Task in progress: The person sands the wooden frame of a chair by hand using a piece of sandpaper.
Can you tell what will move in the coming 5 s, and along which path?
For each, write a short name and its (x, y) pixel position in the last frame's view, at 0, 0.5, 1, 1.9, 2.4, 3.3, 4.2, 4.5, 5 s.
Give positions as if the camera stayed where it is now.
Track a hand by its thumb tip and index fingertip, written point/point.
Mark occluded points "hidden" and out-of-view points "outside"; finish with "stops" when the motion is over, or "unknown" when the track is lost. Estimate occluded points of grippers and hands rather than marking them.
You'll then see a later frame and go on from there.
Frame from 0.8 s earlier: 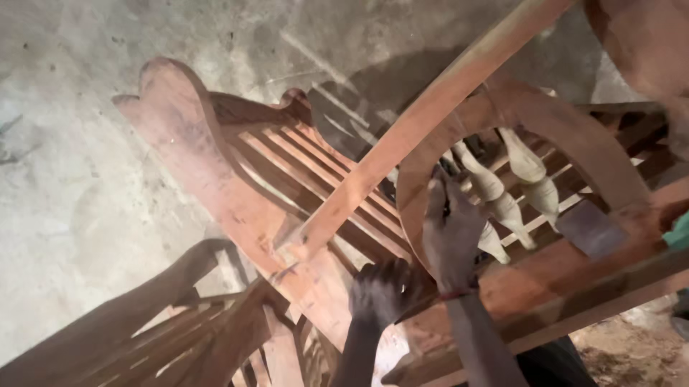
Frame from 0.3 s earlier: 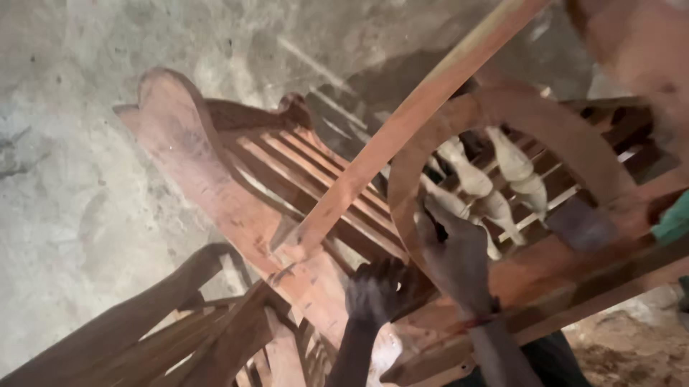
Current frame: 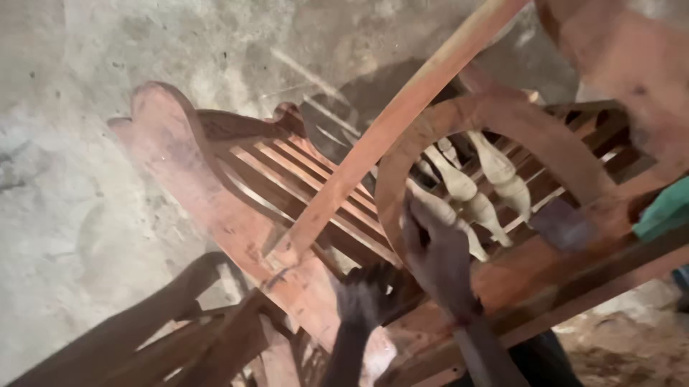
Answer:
narrow dark sandpaper strip: (418, 220) (498, 206) (532, 252) hidden hidden hidden (598, 176) (563, 147) (545, 146)
left hand: (398, 275)/(391, 275) (392, 275)/(384, 268) (395, 272)/(385, 260) (526, 335)/(513, 320) (581, 336)/(578, 297) (563, 296)/(557, 283) (459, 290)/(434, 280) (464, 292)/(431, 286) (465, 290)/(433, 285)
right hand: (403, 208)/(408, 193) (493, 209)/(489, 182) (521, 258)/(515, 231) (652, 226)/(674, 189) (682, 246)/outside outside (642, 159)/(623, 155) (581, 141)/(577, 131) (560, 145)/(563, 126)

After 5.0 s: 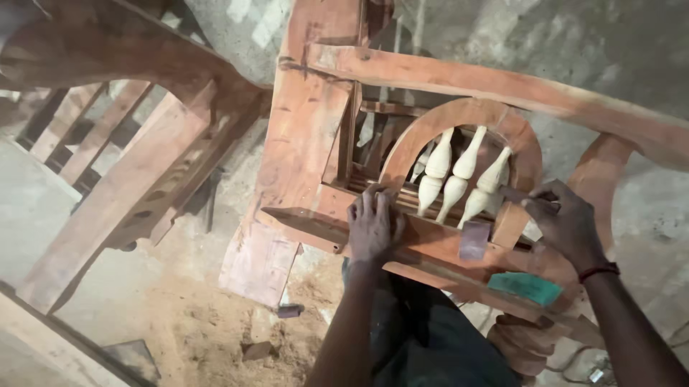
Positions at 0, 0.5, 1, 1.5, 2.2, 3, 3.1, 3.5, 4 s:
narrow dark sandpaper strip: (519, 197) (516, 195) (516, 197) (522, 190) (523, 182) (524, 178) (533, 184) (534, 193) hidden
left hand: (399, 213)/(386, 193) (402, 215)/(388, 192) (399, 212)/(388, 190) (395, 206)/(383, 192) (396, 207)/(385, 193) (396, 203)/(385, 190) (396, 204)/(385, 191) (400, 210)/(388, 193) (401, 209)/(396, 202)
right hand: (528, 202)/(537, 197) (516, 201)/(531, 199) (516, 201)/(525, 194) (511, 191)/(522, 184) (511, 186)/(526, 186) (523, 184)/(545, 185) (522, 184)/(539, 184) (526, 189)/(542, 200) unknown

